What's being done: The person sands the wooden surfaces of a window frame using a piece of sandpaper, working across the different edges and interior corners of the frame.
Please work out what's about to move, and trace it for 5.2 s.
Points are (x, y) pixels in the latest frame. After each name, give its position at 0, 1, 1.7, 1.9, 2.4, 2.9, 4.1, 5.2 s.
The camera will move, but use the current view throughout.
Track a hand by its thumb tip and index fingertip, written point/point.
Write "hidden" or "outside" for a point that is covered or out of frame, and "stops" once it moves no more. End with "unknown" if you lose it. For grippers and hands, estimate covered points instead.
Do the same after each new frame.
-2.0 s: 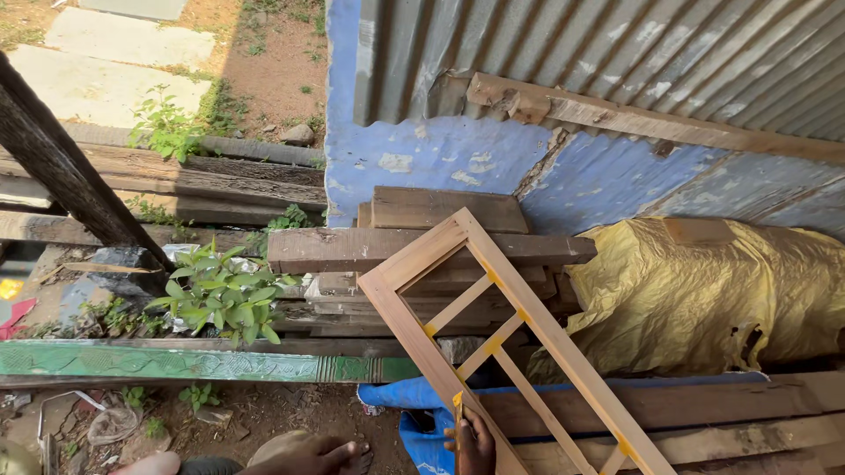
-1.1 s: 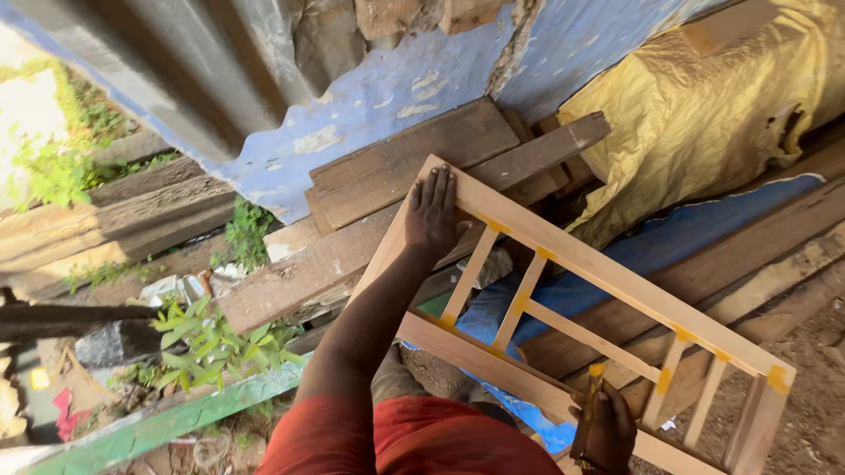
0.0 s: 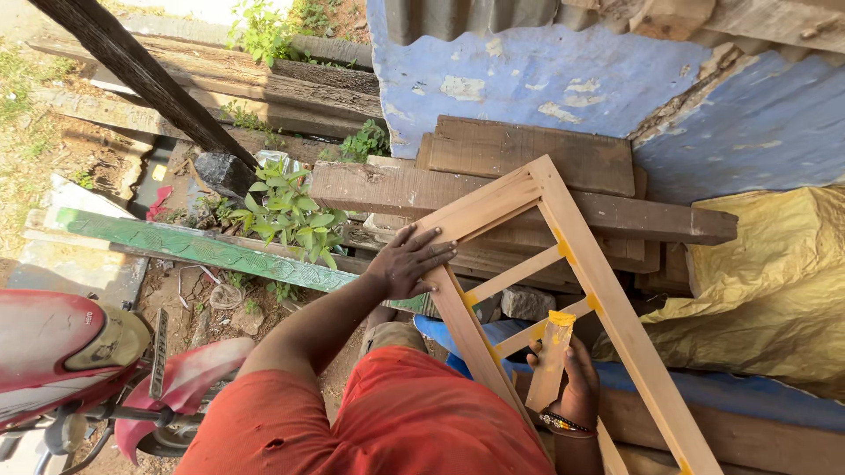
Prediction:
small flat scraper with yellow putty: (551, 359) (428, 258) (438, 251) (440, 242) (454, 236) (472, 228) (516, 203) hidden
left hand: (438, 292)/(452, 249) (393, 269)/(437, 220) (397, 266)/(436, 215) (395, 267)/(435, 219) (397, 266)/(434, 224) (401, 261)/(435, 219) (399, 263)/(434, 218) (425, 326)/(433, 283)
right hand: (570, 350)/(561, 326) (427, 270)/(431, 245) (438, 259)/(442, 239) (440, 252)/(443, 230) (454, 244)/(455, 223) (475, 237)/(473, 217) (516, 216)/(512, 198) (306, 325)/(304, 320)

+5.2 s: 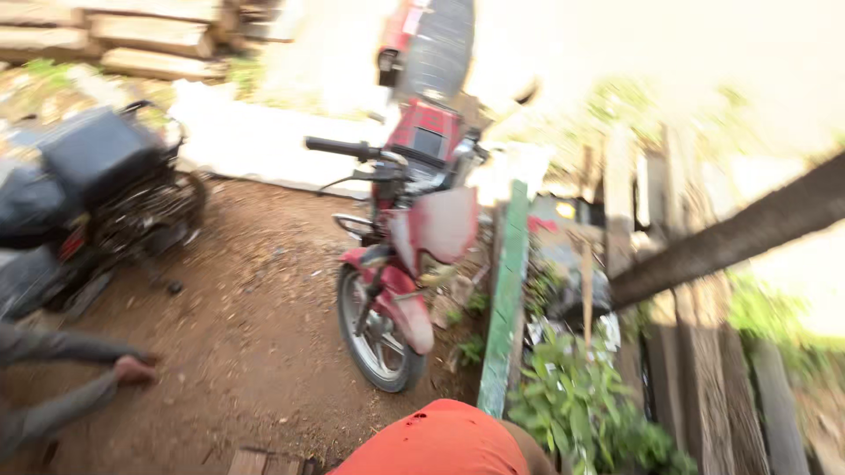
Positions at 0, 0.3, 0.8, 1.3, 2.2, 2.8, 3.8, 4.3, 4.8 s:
small flat scraper with yellow putty: hidden hidden hidden (557, 440) outside outside outside (597, 439) (523, 433)
left hand: (530, 474)/(568, 457) (460, 467)/(477, 427) (387, 448)/(388, 420) (417, 340)/(412, 321) (615, 435)/(655, 441) (554, 397)/(625, 432) (559, 393)/(645, 427) (559, 389)/(657, 423) (565, 391)/(649, 431)
right hand: (486, 357)/(482, 345) (307, 388)/(300, 377) (339, 418)/(333, 411) (560, 398)/(549, 383) outside outside (631, 466)/outside (597, 432)/(587, 438) (525, 430)/(514, 432)

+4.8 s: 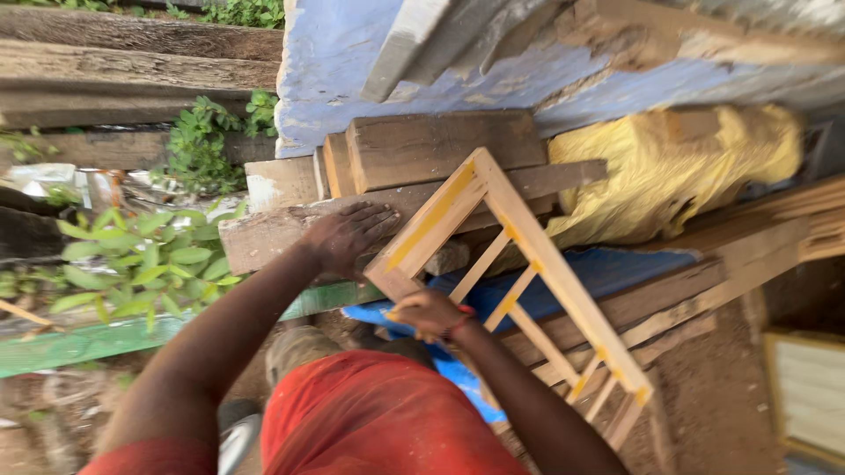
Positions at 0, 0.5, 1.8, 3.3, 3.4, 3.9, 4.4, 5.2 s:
small flat scraper with yellow putty: (400, 314) (430, 292) (424, 271) (422, 285) (416, 287) (409, 291) (428, 279) (437, 284)
left hand: (363, 288)/(397, 215) (372, 293)/(399, 232) stops
right hand: (398, 316)/(399, 319) (429, 310)/(427, 289) (421, 279)/(423, 262) (415, 300)/(410, 282) (414, 298)/(412, 274) (414, 312)/(413, 294) (430, 279)/(429, 271) (440, 295)/(434, 282)

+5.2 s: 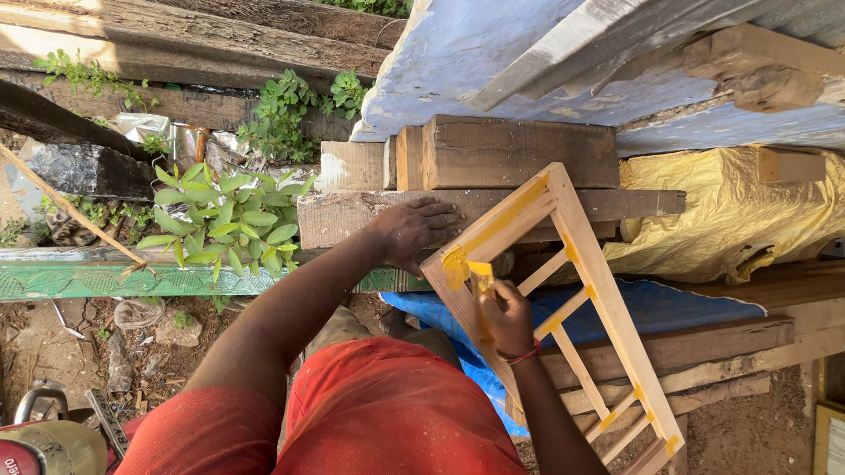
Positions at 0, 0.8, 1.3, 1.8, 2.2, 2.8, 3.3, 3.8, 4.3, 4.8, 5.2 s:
small flat scraper with yellow putty: (485, 285) (474, 265) (461, 264) (455, 275) (449, 283) (476, 252) (451, 288) (455, 327) (448, 316) (436, 319) (466, 328)
left hand: (417, 280)/(461, 229) (418, 280)/(462, 232) (417, 280)/(459, 234) (417, 282)/(461, 233) (417, 280)/(459, 234) (418, 279)/(461, 232) (420, 280)/(460, 234) (419, 282)/(460, 230) (419, 291)/(457, 239) (431, 289)/(468, 243) (427, 291)/(467, 246)
right hand: (484, 296)/(482, 283) (472, 282)/(480, 251) (452, 271)/(463, 250) (448, 281)/(453, 259) (446, 293)/(447, 273) (470, 261)/(472, 252) (447, 294)/(446, 286) (474, 318)/(450, 309) (443, 323)/(454, 305) (420, 324)/(442, 310) (462, 310)/(464, 313)

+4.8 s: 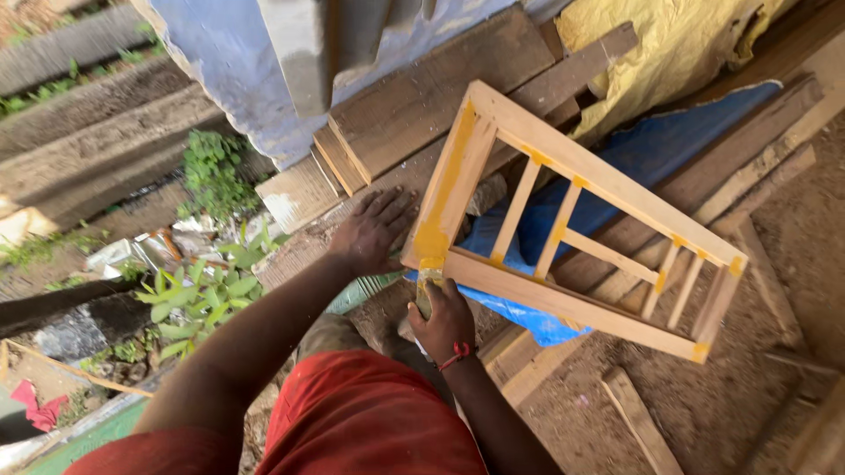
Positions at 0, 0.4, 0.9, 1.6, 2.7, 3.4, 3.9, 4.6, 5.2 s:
small flat scraper with yellow putty: (425, 293) (460, 283) (441, 271) (430, 282) (420, 307) (485, 344) (499, 336) (504, 224) (467, 157)
left hand: (406, 268)/(415, 205) (402, 272)/(414, 209) (407, 271)/(420, 208) (408, 268)/(423, 209) (407, 233)/(433, 209) (451, 242)/(449, 236) (455, 267)/(462, 248) (409, 152)/(406, 142) (408, 162)/(401, 154)
right hand: (412, 306)/(426, 281) (446, 269)/(454, 268) (429, 266)/(430, 269) (420, 289)/(434, 264) (411, 284)/(408, 297) (489, 325)/(476, 324) (502, 320)/(485, 311) (508, 222)/(498, 204) (468, 167)/(461, 138)

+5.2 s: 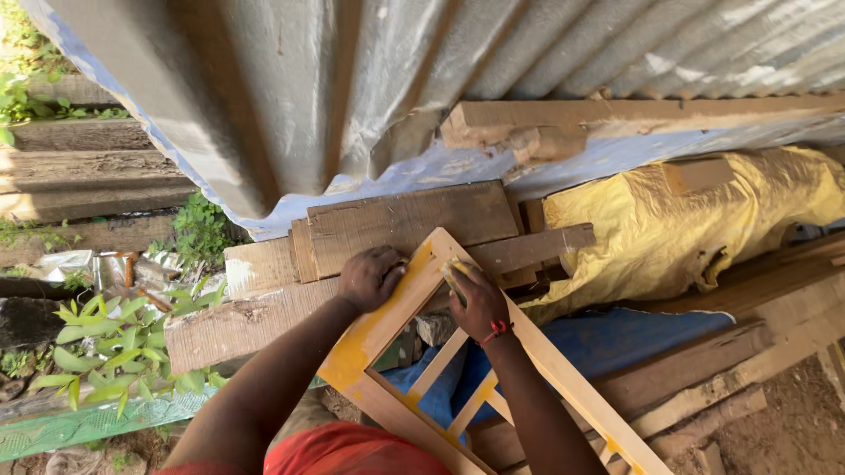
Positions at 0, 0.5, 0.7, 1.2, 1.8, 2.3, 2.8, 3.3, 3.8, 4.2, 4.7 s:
small flat scraper with yellow putty: (453, 280) (467, 254) (454, 262) (451, 266) (449, 276) (436, 267) (455, 247) (447, 266) (458, 253) (442, 277) (457, 252)
right hand: (451, 288)/(452, 263) (459, 261)/(466, 248) (444, 266)/(450, 262) (446, 277)/(450, 255) (442, 280)/(445, 267) (430, 273)/(432, 257) (450, 255)/(454, 247) (441, 271)/(444, 253) (447, 260)/(455, 247) (438, 284)/(437, 270) (452, 256)/(458, 243)

